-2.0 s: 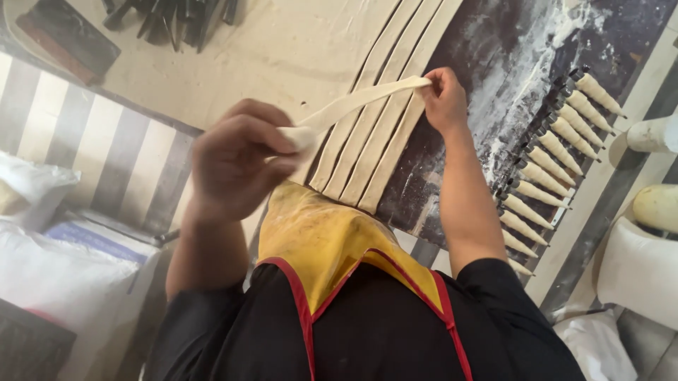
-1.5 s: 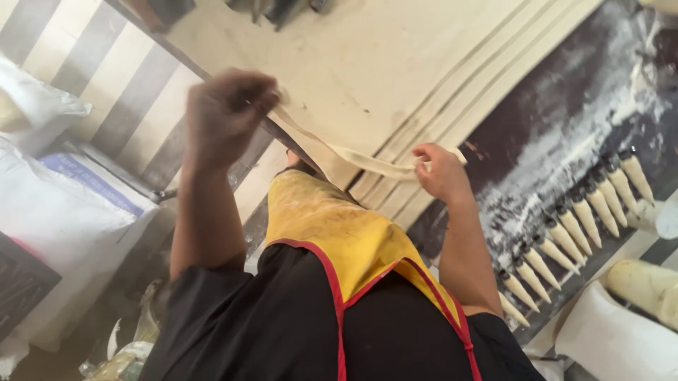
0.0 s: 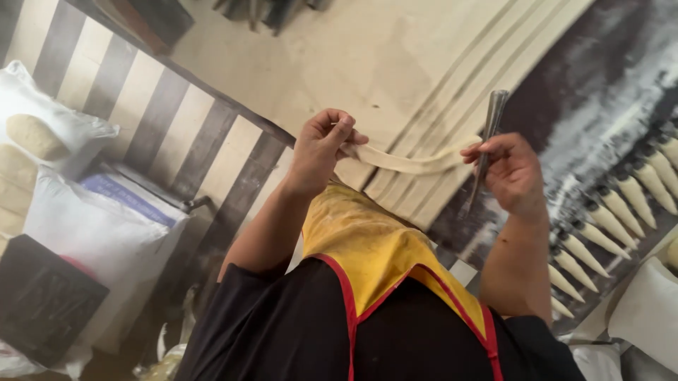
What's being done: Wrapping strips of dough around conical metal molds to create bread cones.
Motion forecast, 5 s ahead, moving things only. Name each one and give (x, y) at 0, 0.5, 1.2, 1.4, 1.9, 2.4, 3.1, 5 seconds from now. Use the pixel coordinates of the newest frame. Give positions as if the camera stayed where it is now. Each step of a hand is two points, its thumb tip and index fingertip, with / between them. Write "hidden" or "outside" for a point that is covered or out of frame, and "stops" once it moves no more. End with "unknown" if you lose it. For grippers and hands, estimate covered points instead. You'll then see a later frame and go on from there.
long dough strip: (411, 165) (460, 144) (477, 158) (491, 164) (497, 203) (492, 193) (494, 189) (498, 197)
conical metal mold: (486, 146) (514, 172) (502, 183) (500, 202) (515, 241) (491, 218) (500, 224) (500, 222)
left hand: (349, 119)/(354, 123) (451, 149)/(459, 135) (471, 164)/(478, 156) (485, 184)/(495, 178) (497, 211)/(516, 175) (490, 198)/(505, 181) (490, 196)/(501, 177) (493, 223)/(512, 203)
right hand: (483, 163)/(488, 145) (494, 194)/(503, 182) (500, 204)/(500, 177) (498, 230)/(508, 192) (503, 245)/(514, 227) (503, 242)/(511, 228) (550, 245)/(510, 272) (528, 270)/(510, 249)

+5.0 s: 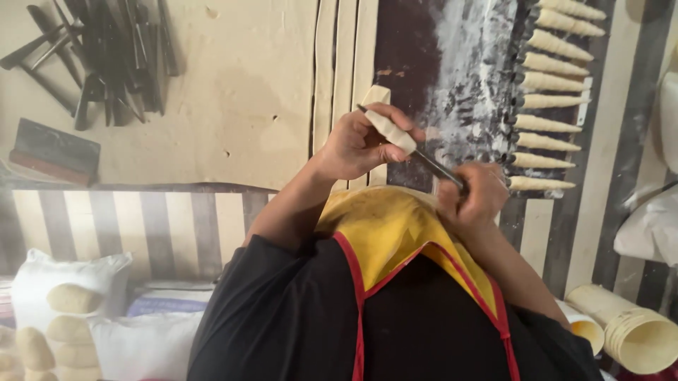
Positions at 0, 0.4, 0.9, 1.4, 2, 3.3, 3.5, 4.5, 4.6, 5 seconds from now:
long dough strip: (390, 131) (392, 131) (395, 139) (399, 140) (405, 141) (407, 121) (404, 134) (441, 145) (443, 136) (458, 142)
conical metal mold: (415, 151) (411, 144) (409, 149) (422, 146) (409, 145) (411, 126) (408, 136) (439, 148) (438, 145) (456, 146)
left hand: (401, 157)/(406, 129) (402, 162)/(409, 135) (413, 170)/(420, 142) (414, 171)/(423, 143) (416, 167)/(425, 137) (421, 160)/(416, 111) (427, 174)/(430, 113) (424, 189)/(428, 151) (421, 190)/(425, 164) (415, 174)/(419, 168)
right hand: (452, 185)/(450, 171) (444, 174)/(450, 168) (443, 172)/(449, 169) (455, 174)/(451, 173) (452, 160)/(450, 177) (432, 171)/(447, 162) (451, 156)/(446, 189) (434, 170)/(415, 151) (421, 170)/(413, 152) (435, 176)/(440, 151)

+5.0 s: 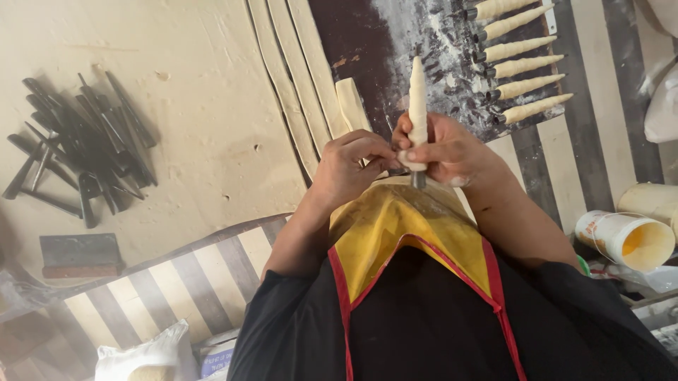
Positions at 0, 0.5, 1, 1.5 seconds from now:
long dough strip: (417, 114) (447, 107) (437, 100) (423, 81)
conical metal mold: (417, 119) (442, 111) (435, 104) (423, 80)
left hand: (389, 161)/(389, 154) (413, 169)/(393, 128) (410, 145)/(414, 131) (389, 121)/(394, 112)
right hand: (408, 157)/(404, 129) (427, 146)/(436, 119) (433, 146)/(428, 120) (433, 101)/(411, 88)

